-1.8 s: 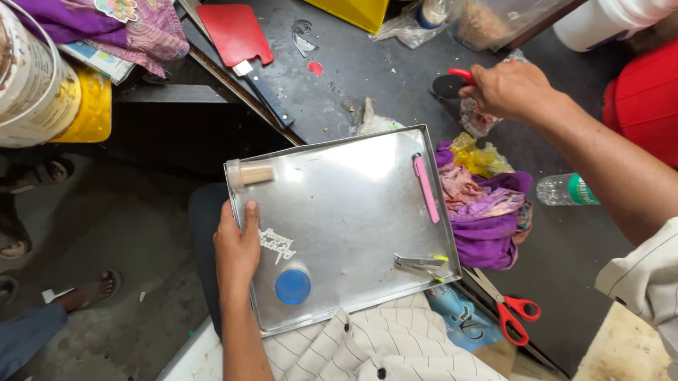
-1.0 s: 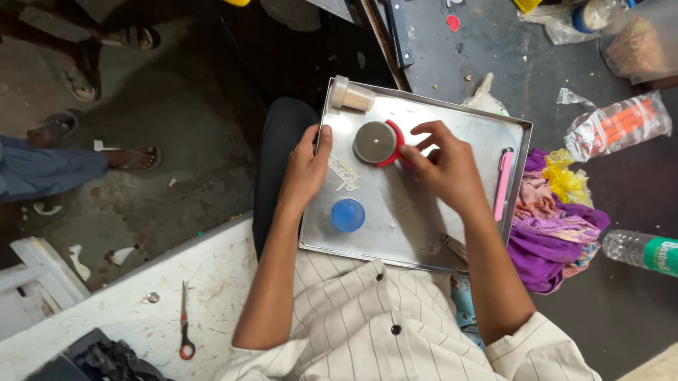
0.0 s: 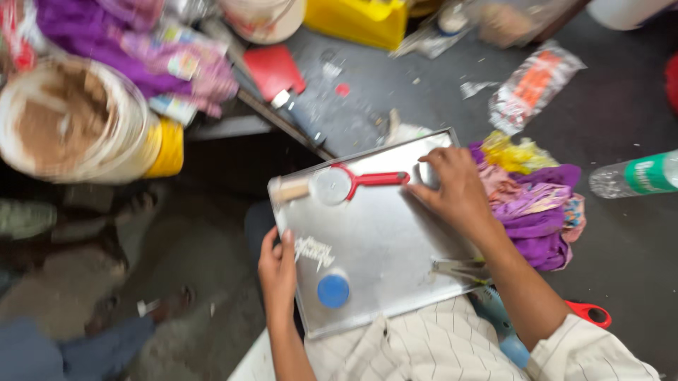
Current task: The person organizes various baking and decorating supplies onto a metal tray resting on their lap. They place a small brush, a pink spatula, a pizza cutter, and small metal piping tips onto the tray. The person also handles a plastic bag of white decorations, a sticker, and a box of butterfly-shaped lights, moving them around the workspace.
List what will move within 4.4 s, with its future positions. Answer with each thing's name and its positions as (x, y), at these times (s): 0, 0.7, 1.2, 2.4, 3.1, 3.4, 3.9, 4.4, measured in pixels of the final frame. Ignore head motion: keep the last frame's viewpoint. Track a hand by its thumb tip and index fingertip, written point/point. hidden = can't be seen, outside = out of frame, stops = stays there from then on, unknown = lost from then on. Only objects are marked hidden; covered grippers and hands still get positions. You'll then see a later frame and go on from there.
blue-lidded jar of white sprinkles: (453, 19) (469, 15) hidden (345, 314) stops
rectangular metal tray: (376, 233) (389, 238) (376, 240) (370, 261) (389, 268) (394, 248) stops
left hand: (290, 233)/(284, 225) (291, 231)/(280, 224) (265, 243)/(251, 232) (281, 258)/(273, 249) (279, 259)/(276, 251) (264, 258)/(258, 252) (245, 256)/(240, 249) (216, 266)/(211, 258)
right hand: (409, 187)/(422, 159) (451, 59)/(458, 40) unknown

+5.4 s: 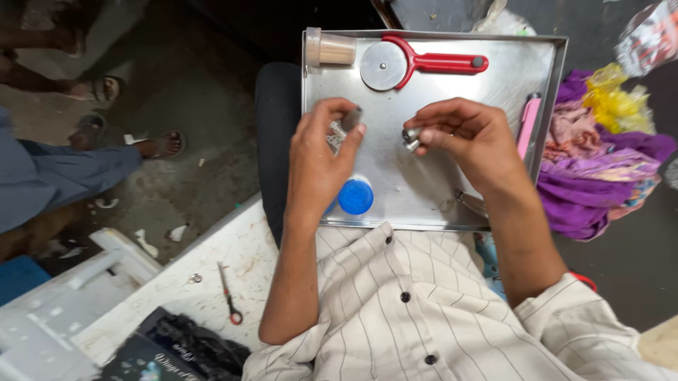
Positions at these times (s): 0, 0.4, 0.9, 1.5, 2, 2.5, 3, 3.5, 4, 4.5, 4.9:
metal star piping tip: (351, 119) (346, 107) (342, 106) (356, 110) (356, 110) (356, 110) (356, 110) (356, 110) (356, 110) (353, 113) (339, 118)
metal piping tip: (409, 134) (431, 154) (421, 176) (419, 159) (399, 150) (318, 123) (363, 146) (380, 147) stops
metal piping tip: (414, 143) (446, 135) (441, 162) (436, 143) (424, 145) (424, 142) (423, 140) (429, 153) (410, 153) (411, 142) hidden
left hand: (362, 128)/(351, 108) (355, 114)/(340, 98) (355, 115)/(343, 92) (443, 176)/(432, 129) (413, 162)/(403, 127) (337, 129)/(326, 102) (375, 153)/(369, 134) (365, 157)/(365, 120) (343, 123)/(333, 84) (349, 120)/(347, 82) (335, 124)/(321, 90)
right hand: (427, 135)/(421, 115) (459, 136)/(456, 117) (458, 163)/(459, 144) (452, 149)/(451, 131) (444, 147)/(438, 136) (440, 147)/(434, 135) (430, 148)/(432, 131) (427, 158)/(442, 123) (425, 172)/(412, 152) (416, 150)/(411, 134) (387, 154)/(390, 133)

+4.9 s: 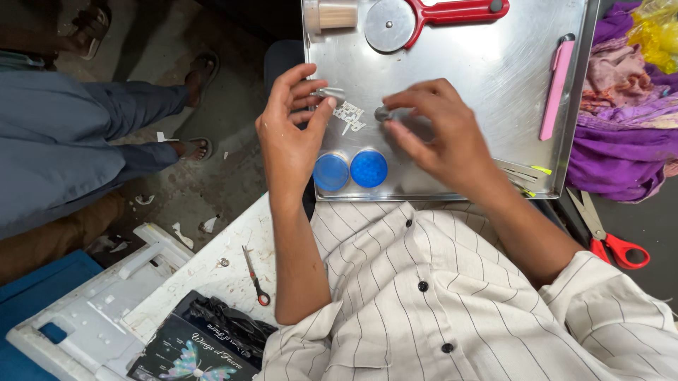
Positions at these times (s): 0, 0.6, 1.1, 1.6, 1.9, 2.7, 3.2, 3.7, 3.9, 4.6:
metal star piping tip: (331, 94) (388, 112) (401, 121) (407, 108) (395, 73) (390, 67) stops
metal piping tip: (381, 113) (381, 113) (381, 113) (381, 113) (381, 113) (395, 128) (394, 120) (370, 120) (363, 126) (398, 154)
metal piping tip: hidden hidden hidden hidden hidden hidden hidden (396, 127) (416, 116) (447, 143)
left hand: (332, 101)/(313, 66) (385, 124)/(379, 86) (392, 141)/(389, 95) (384, 128)/(370, 87) (362, 92)/(352, 46) (401, 140)/(400, 90) (395, 129)/(372, 84) (379, 125)/(356, 84) (386, 132)/(365, 91) (419, 162)/(397, 118)
right hand: (391, 127)/(391, 103) (416, 122)/(425, 87) (420, 121)/(428, 88) (424, 127)/(429, 98) (409, 142)/(414, 110) (424, 133)/(407, 113) (421, 141)/(417, 115) (395, 140)/(398, 116) (415, 128)/(416, 109) (450, 152)/(449, 121)

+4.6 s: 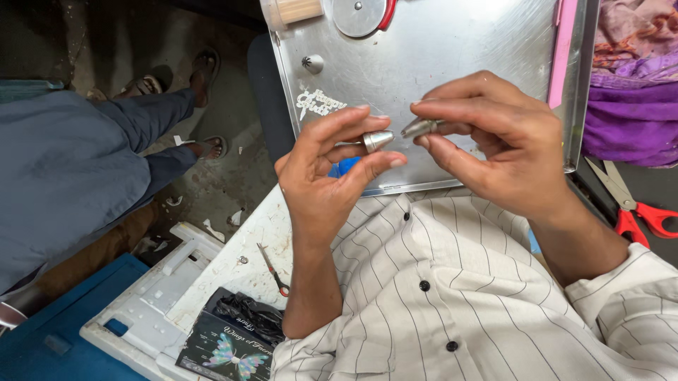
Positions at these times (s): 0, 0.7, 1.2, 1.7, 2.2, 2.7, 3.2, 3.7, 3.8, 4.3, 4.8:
metal piping tip: (377, 140) (391, 157) (394, 161) (396, 164) (401, 167) (394, 156) (385, 144) (390, 140) (386, 140) (318, 113) (275, 78)
metal piping tip: (420, 127) (430, 145) (433, 153) (434, 158) (438, 161) (434, 156) (428, 150) (430, 142) (428, 141) (453, 100) (406, 107)
left hand: (394, 150)/(362, 106) (408, 178)/(373, 129) (411, 187)/(378, 139) (415, 193)/(381, 145) (429, 186)/(401, 149) (409, 173)/(379, 136) (388, 158)/(368, 134) (403, 157)/(382, 136) (397, 151)/(377, 125) (337, 115)/(323, 102) (296, 75)/(284, 56)
right hand: (425, 136)/(417, 104) (434, 159)/(444, 131) (437, 170)/(447, 136) (438, 174)/(452, 144) (444, 170)/(457, 146) (439, 172)/(454, 138) (437, 169)/(451, 134) (434, 161)/(447, 127) (433, 158)/(447, 125) (449, 114)/(460, 79) (411, 113)/(409, 88)

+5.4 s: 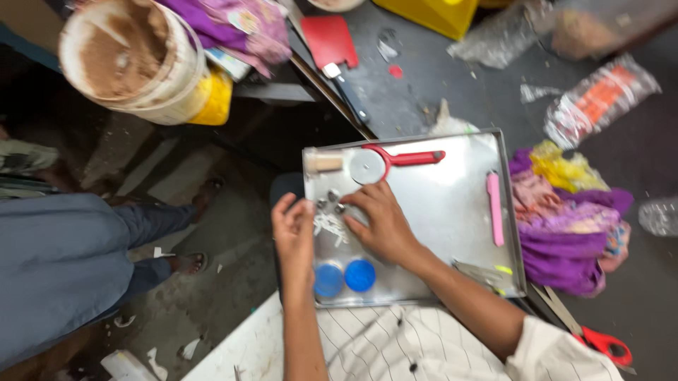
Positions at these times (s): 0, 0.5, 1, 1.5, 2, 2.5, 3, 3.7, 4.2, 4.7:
metal piping tip: (340, 208) (319, 207) stops
crumpled yellow plastic bag: (565, 169) (565, 169) (565, 169) (594, 147) (558, 166) stops
plastic bag of white decorations: (451, 123) (451, 123) (451, 123) (451, 123) (451, 123) (555, 100) (468, 173) (367, 215) (381, 203) (392, 197)
rectangular metal tray: (411, 219) (392, 221) (412, 218) (408, 197) (398, 211) (394, 204) (376, 186) (380, 206) stops
left hand: (309, 203)/(291, 191) (316, 202)/(314, 194) (328, 203)/(326, 192) (324, 203)/(317, 191) (304, 216)/(298, 204) (313, 209)/(310, 197) (302, 190)/(296, 181) (347, 229)/(350, 207) (365, 219)/(357, 194) (359, 215)/(356, 193)
right hand: (347, 217)/(344, 198) (371, 216)/(368, 196) (501, 156)/(494, 148) (642, 147)/(636, 146) (515, 141)/(538, 105) (570, 122)/(587, 116) (480, 212)/(480, 217) (386, 239)/(378, 239) (404, 218)/(406, 177) (412, 204)/(419, 181)

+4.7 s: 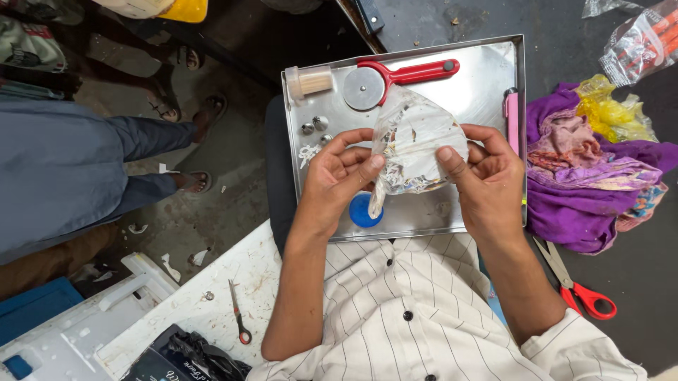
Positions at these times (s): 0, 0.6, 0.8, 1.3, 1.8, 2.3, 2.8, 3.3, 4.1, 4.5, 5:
plastic bag of white decorations: (417, 143) (482, 97) (525, 95) (486, 119) stops
white tub of chocolate frosting: (132, 6) (132, 6) (132, 6) (132, 6) (132, 6) (132, 6) outside outside (565, 188) outside outside
rectangular metal tray: (408, 143) (408, 143) (408, 143) (408, 143) (408, 143) (421, 178) (488, 173) stops
left hand: (379, 161)/(377, 133) (370, 157)/(361, 124) (342, 146)/(332, 118) (317, 143)/(308, 124) (292, 144)/(281, 123) (105, 2)/(144, 12) (120, 13)/(138, 25) outside (519, 160)/(484, 151) (596, 207)/(590, 180) (530, 182)/(524, 168)
right hand: (443, 153)/(453, 126) (491, 130)/(522, 91) (542, 111)/(568, 84) (547, 101)/(575, 74) (512, 120)/(528, 106) (519, 139)/(537, 116) (571, 150)/(593, 131) (545, 159)/(557, 141) (623, 209)/(606, 179) outside outside

